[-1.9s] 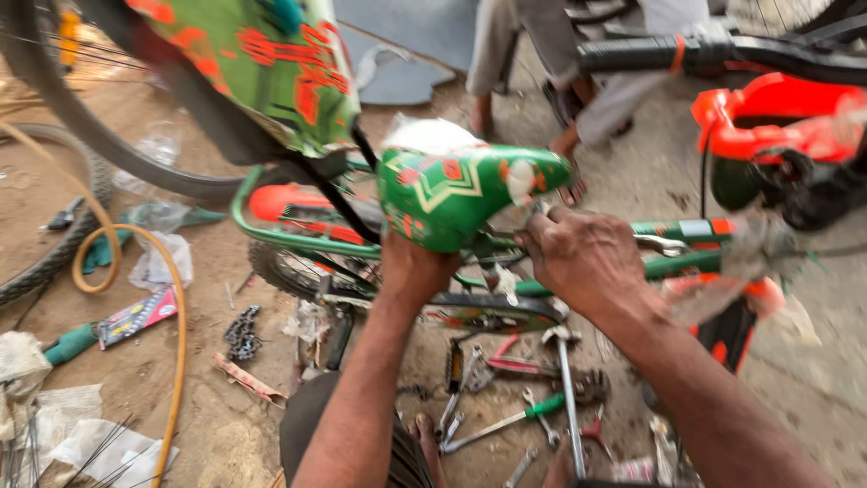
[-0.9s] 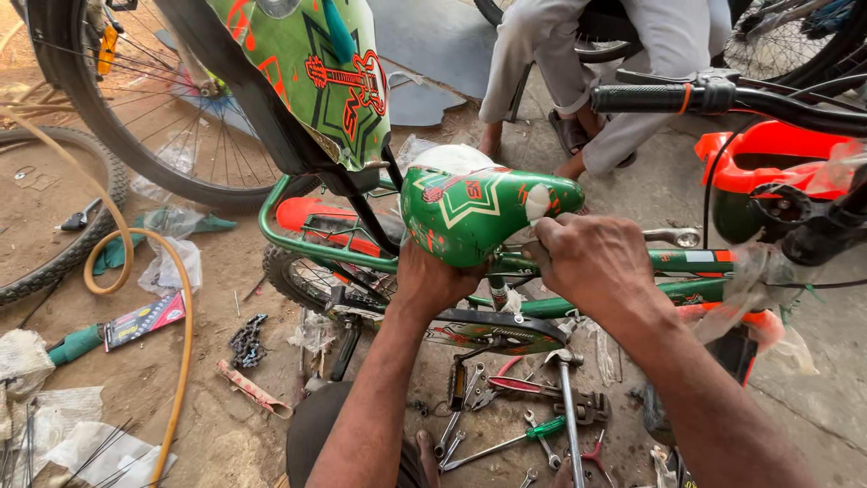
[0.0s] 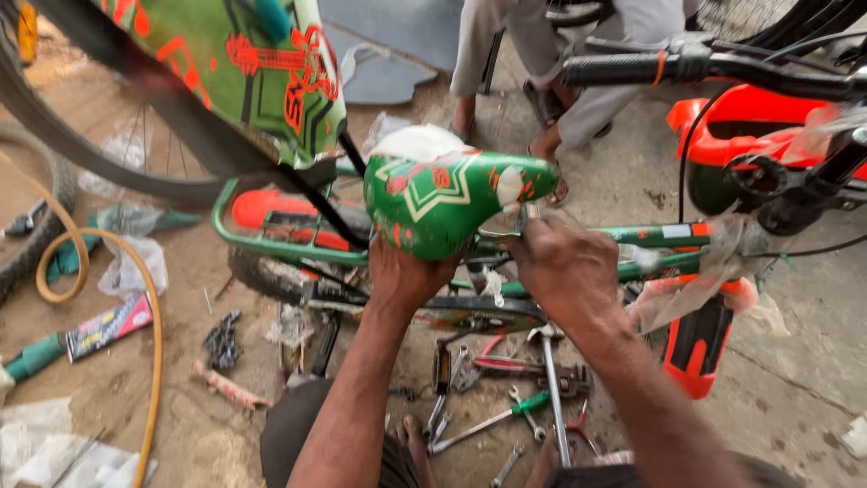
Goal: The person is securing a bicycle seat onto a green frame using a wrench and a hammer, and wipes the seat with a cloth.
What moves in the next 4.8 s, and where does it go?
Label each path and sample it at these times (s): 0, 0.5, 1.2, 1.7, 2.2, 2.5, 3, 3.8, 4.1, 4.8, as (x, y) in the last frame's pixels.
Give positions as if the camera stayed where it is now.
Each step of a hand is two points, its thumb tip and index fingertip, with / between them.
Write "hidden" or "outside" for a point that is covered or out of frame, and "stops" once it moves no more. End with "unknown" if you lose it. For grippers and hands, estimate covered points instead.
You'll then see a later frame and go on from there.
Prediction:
long silver ring wrench: (562, 245) (582, 237) (578, 257) (552, 256) (498, 298) (553, 262) (542, 243) (562, 266) (490, 309) (502, 312)
left hand: (468, 235)/(447, 204) (465, 249)/(445, 219) (452, 260)/(449, 230) (451, 260)/(446, 227) (456, 250)/(443, 214) (446, 252)/(445, 223) (447, 261)/(440, 234) (455, 254)/(450, 222) (467, 263)/(454, 231) (465, 259)/(452, 227)
right hand: (512, 258)/(529, 253) (517, 250)/(543, 251) (517, 261)/(534, 260) (514, 269)/(530, 264) (496, 279)/(496, 288) (515, 260)/(533, 264) (518, 268)/(537, 266) (529, 267)/(549, 271) (485, 294)/(473, 300) (495, 299)/(494, 296)

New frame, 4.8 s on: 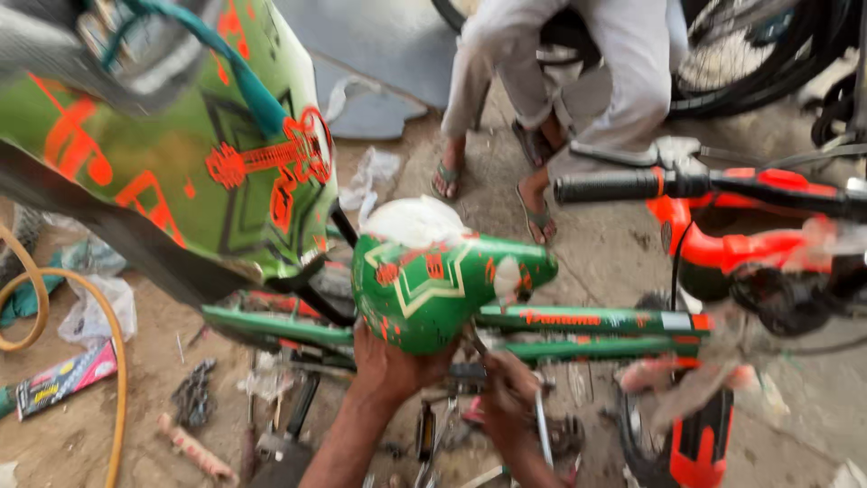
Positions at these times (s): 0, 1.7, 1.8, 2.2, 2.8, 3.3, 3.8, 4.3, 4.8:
long silver ring wrench: (493, 369) (555, 338) (556, 336) (560, 327) (538, 346) (486, 352) (581, 347) (554, 337) (451, 339)
left hand: (457, 329)/(443, 295) (447, 318)/(443, 289) (450, 320)/(445, 291) (446, 331)/(441, 298) (451, 331)/(446, 297) (451, 323)/(445, 291) (449, 325)/(446, 298) (444, 317)/(439, 294) (447, 311)/(438, 287)
right hand: (486, 355)/(484, 351) (523, 335)/(536, 332) (493, 343)/(492, 336) (535, 336)/(554, 344) (532, 354)/(536, 351) (492, 352)/(494, 345) (539, 340)/(564, 346) (531, 341)/(546, 345) (458, 331)/(452, 341)

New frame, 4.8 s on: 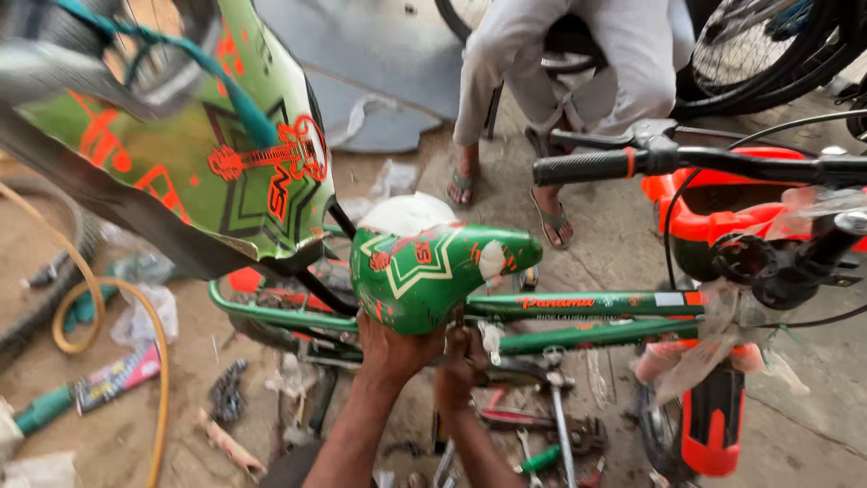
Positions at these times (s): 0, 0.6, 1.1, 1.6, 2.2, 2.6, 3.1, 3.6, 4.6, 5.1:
long silver ring wrench: (458, 339) (535, 325) (564, 311) (488, 332) (566, 320) (499, 335) (532, 320) (567, 305) (567, 322) (555, 310)
left hand: (448, 306)/(439, 284) (439, 307)/(435, 281) (442, 306)/(432, 278) (444, 299)/(435, 274) (439, 307)/(429, 279) (449, 302)/(438, 278) (444, 301)/(430, 277) (442, 302)/(432, 273) (441, 310)/(435, 287) (441, 290)/(435, 265)
right hand: (464, 331)/(459, 341) (505, 321)/(519, 328) (521, 313)/(529, 306) (493, 320)/(495, 323) (518, 312)/(543, 315) (495, 330)/(498, 334) (503, 316)/(521, 322) (528, 302)/(546, 306) (521, 313)/(544, 315) (515, 311)/(538, 314)

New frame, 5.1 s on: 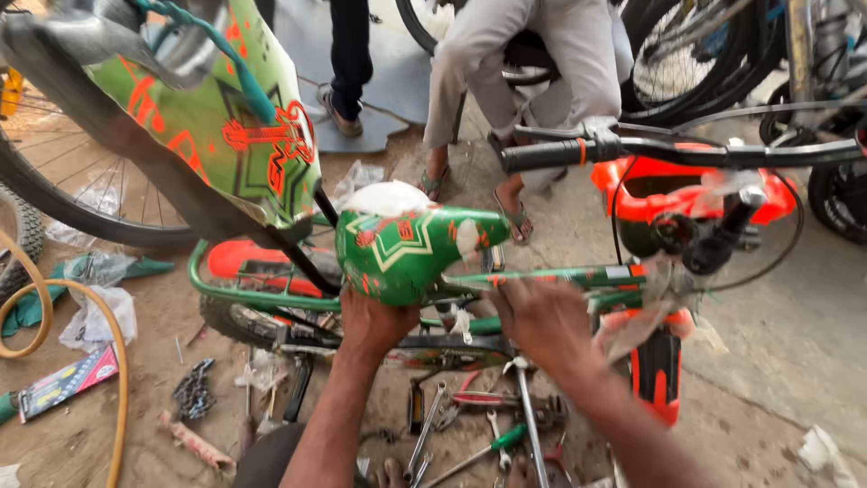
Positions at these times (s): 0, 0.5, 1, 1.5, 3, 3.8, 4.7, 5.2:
long silver ring wrench: (522, 293) (521, 275) (474, 274) (522, 272) (488, 291) (493, 266) (473, 472) (473, 472)
left hand: (417, 281)/(409, 258) (421, 285)/(409, 260) (426, 272)/(416, 253) (422, 281)/(406, 257) (432, 274)/(413, 254) (420, 287)/(421, 261) (421, 249)/(418, 222) (424, 258)/(419, 231)
right hand: (486, 296)/(507, 299) (502, 290)/(507, 287) (460, 286)/(466, 292) (486, 286)/(496, 284) (484, 286)/(503, 291) (486, 285)/(497, 285) (467, 290)/(466, 284) (444, 231)/(442, 223)

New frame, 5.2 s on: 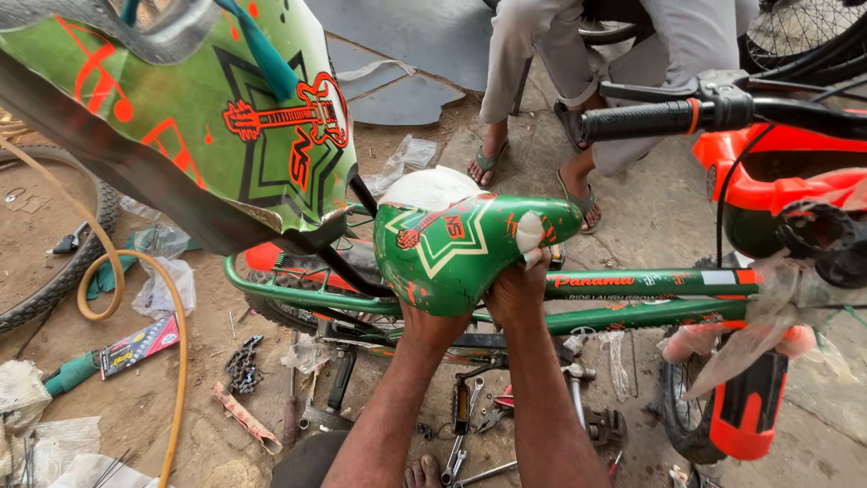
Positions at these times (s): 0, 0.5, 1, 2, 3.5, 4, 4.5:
small silver open-ended spanner: outside outside outside (489, 472) hidden hidden (546, 314)
left hand: (476, 266)/(472, 235) (467, 270)/(465, 249) (422, 257)/(436, 244) (461, 255)/(464, 238) (494, 275)/(483, 235) (527, 320)/(499, 274) (487, 278)/(475, 255)
right hand: (500, 235)/(498, 225) (503, 271)/(508, 252) (534, 460)/(528, 451) (491, 487)/(491, 482) (538, 249)/(535, 250) (528, 247)/(526, 234) (519, 266)/(520, 273)

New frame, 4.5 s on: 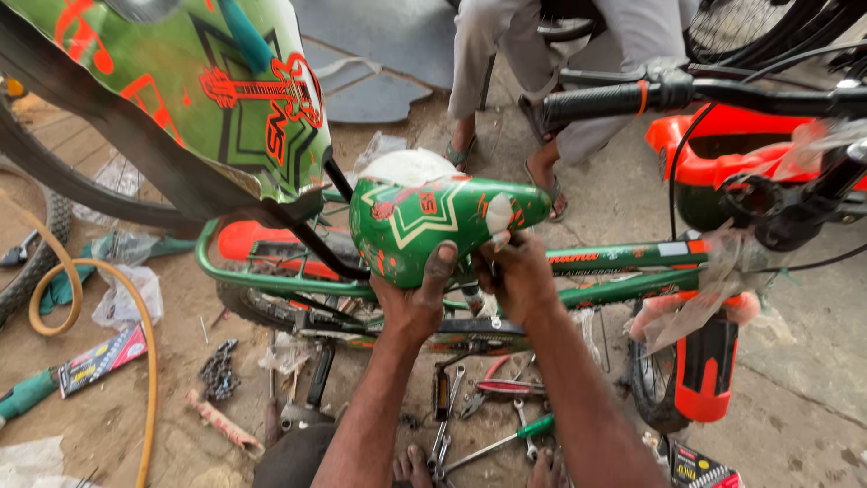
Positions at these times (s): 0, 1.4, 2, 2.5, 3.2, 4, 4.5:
small silver open-ended spanner: (490, 266) (480, 281) (479, 293) (479, 303) (487, 280) hidden hidden
left hand: (447, 246)/(436, 226) (470, 263)/(456, 239) (466, 264)/(454, 241) (464, 258)/(455, 236) (456, 250)/(443, 227) stops
right hand: (480, 238)/(482, 245) (485, 252)/(484, 258) (482, 227)/(481, 222) (469, 279)/(468, 271) (495, 244)/(495, 249) (491, 226)/(488, 210) (492, 202)/(484, 203)

